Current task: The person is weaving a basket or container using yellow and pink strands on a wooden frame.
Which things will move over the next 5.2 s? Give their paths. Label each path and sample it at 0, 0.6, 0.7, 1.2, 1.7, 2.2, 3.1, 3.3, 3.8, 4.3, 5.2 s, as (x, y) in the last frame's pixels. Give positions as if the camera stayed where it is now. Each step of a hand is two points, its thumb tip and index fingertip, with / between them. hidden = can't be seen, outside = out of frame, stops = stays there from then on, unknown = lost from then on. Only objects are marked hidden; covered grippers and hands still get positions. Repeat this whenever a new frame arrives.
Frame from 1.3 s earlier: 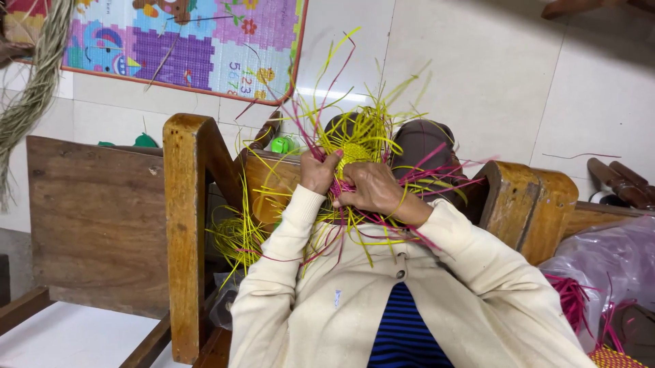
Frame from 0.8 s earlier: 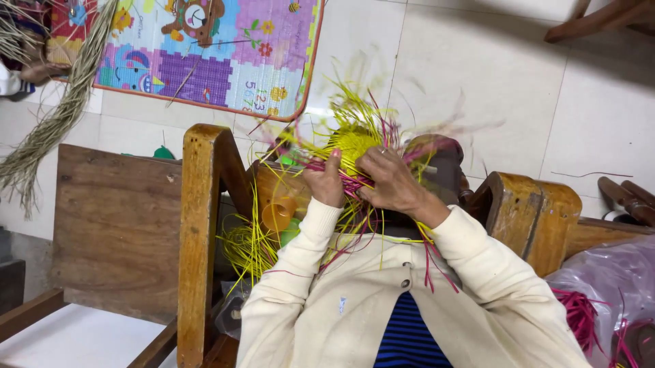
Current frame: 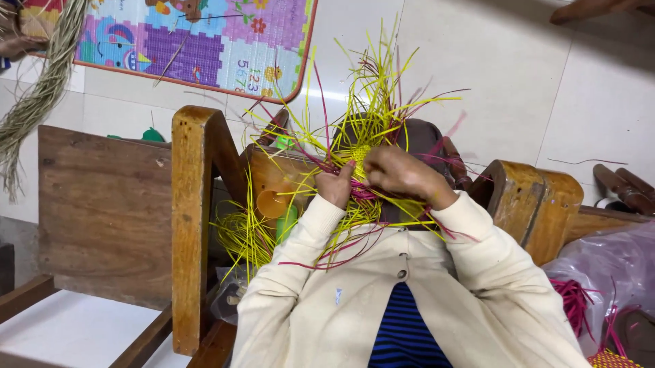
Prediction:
yellow and pink woven basket piece with loose strands: (357, 164) (363, 163) (364, 162) (368, 160) (376, 159) (367, 159) stops
left hand: (349, 173)/(345, 173) (351, 160)/(350, 164) (351, 158)/(350, 161) (357, 148)/(353, 161) (366, 158)/(359, 167) (346, 146)/(345, 148) (353, 156)/(350, 164) (352, 155)/(354, 158) (357, 160)/(352, 174) (353, 169)/(347, 169) (355, 155)/(359, 164)
right hand: (374, 181)/(372, 177) (369, 134)/(365, 130) (371, 134)/(370, 131) (383, 150)/(385, 159) (414, 115)/(406, 110) (391, 162)/(389, 160) (364, 149)/(356, 150) (366, 148)/(363, 152) (368, 148)/(357, 142) (367, 159)/(358, 145) (362, 149)/(357, 152)

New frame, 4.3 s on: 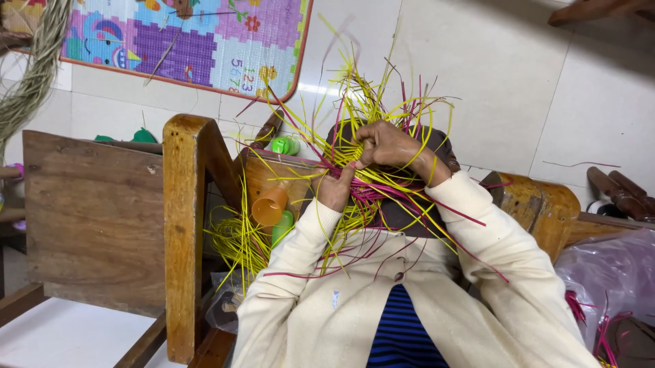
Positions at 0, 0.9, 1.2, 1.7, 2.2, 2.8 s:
left hand: (349, 173)/(343, 173) (352, 160)/(355, 169) (355, 160)/(352, 171) (345, 157)/(350, 163) (352, 162)/(346, 170) (348, 150)/(351, 150)
right hand: (364, 164)/(354, 149) (358, 155)/(354, 158) (359, 152)/(356, 155) (380, 169)/(379, 176) (366, 143)/(358, 144) (358, 151)/(355, 156)

